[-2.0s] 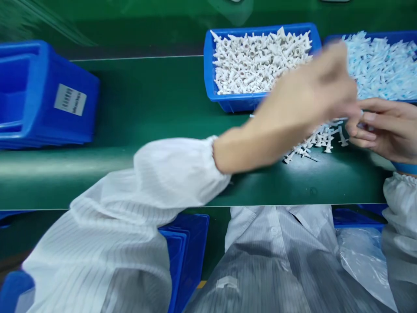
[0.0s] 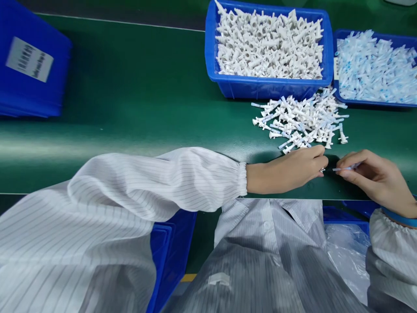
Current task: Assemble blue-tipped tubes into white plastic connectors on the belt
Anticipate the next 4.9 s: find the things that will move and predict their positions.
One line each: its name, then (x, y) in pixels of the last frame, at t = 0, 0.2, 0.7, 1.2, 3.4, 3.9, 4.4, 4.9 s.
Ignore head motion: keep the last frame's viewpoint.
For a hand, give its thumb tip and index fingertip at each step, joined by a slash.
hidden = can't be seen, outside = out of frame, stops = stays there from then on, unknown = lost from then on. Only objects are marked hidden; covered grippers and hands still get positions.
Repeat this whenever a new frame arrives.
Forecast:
blue-tipped tube: (343, 169) (335, 168) (327, 172) hidden (341, 161) (329, 158) stops
white plastic connector: (323, 170) (323, 170) (324, 173) (325, 174) (331, 164) (323, 149) stops
right hand: (337, 173)/(338, 172) (328, 171)/(329, 171) (332, 170)/(329, 174) (331, 170)/(329, 176) (350, 164)/(341, 165) (369, 138)/(356, 129) (376, 156)/(359, 151) (365, 160)/(361, 145)

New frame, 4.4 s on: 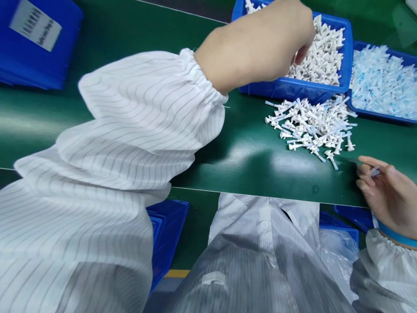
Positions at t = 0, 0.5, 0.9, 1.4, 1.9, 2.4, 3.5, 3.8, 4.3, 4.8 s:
blue-tipped tube: (375, 172) (377, 170) (379, 169) (363, 170) (357, 172) (352, 176) (326, 175) (325, 175) hidden hidden
left hand: (290, 52)/(288, 67) (298, 63)/(298, 71) (344, 33)/(336, 51) (303, 169)/(298, 184) (314, 169)/(308, 183) (314, 174)/(306, 179) (317, 175)/(315, 171) (320, 178)/(311, 173) (320, 167)/(306, 176) (324, 167)/(305, 179)
right hand: (378, 166)/(361, 160) (368, 169)/(363, 155) (371, 171)/(371, 164) (361, 174)/(361, 166) (351, 174)/(354, 169) (343, 176)/(344, 172) (328, 177)/(323, 177) (328, 177)/(321, 179) (333, 174)/(326, 179) (333, 175)/(330, 179)

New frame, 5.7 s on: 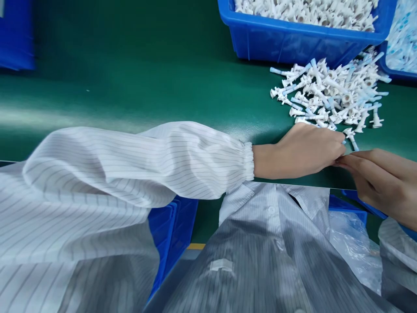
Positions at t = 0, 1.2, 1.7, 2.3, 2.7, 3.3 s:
left hand: (332, 150)/(325, 157) (331, 164)/(319, 151) (340, 158)/(320, 157) (335, 158)/(322, 160) (334, 156)/(326, 161) (332, 150)/(324, 160)
right hand: (356, 167)/(338, 163) (346, 162)/(343, 160) (345, 164)/(340, 161) (360, 169)/(340, 164) (359, 169)/(340, 165) (355, 169)/(338, 165)

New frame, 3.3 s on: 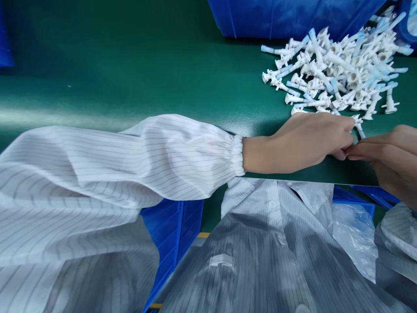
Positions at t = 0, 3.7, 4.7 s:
blue-tipped tube: hidden (399, 151) (364, 155)
left hand: (338, 142)/(328, 153) (324, 140)/(318, 151) (342, 157)/(338, 149)
right hand: (363, 162)/(344, 158) (383, 152)/(378, 148) (352, 156)/(350, 159)

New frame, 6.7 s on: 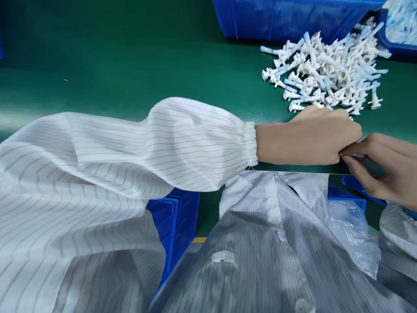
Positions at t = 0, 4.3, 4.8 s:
left hand: (336, 148)/(331, 153) outside unknown
right hand: (347, 158)/(344, 159) outside/(410, 88) (400, 139)/(382, 132)

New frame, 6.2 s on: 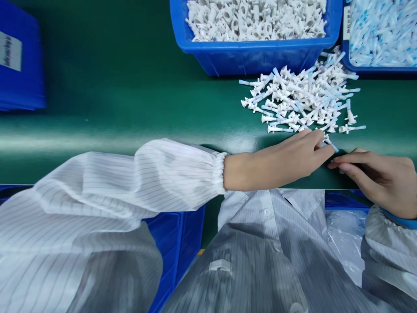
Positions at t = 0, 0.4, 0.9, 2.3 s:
blue-tipped tube: (356, 164) (344, 164) (335, 165) hidden
left hand: (305, 153)/(310, 162) (323, 169)/(323, 157) (326, 170)/(321, 160) (331, 161)/(321, 162)
right hand: (339, 166)/(332, 165) (336, 166)/(336, 166) (327, 168)/(328, 170) (332, 154)/(324, 162)

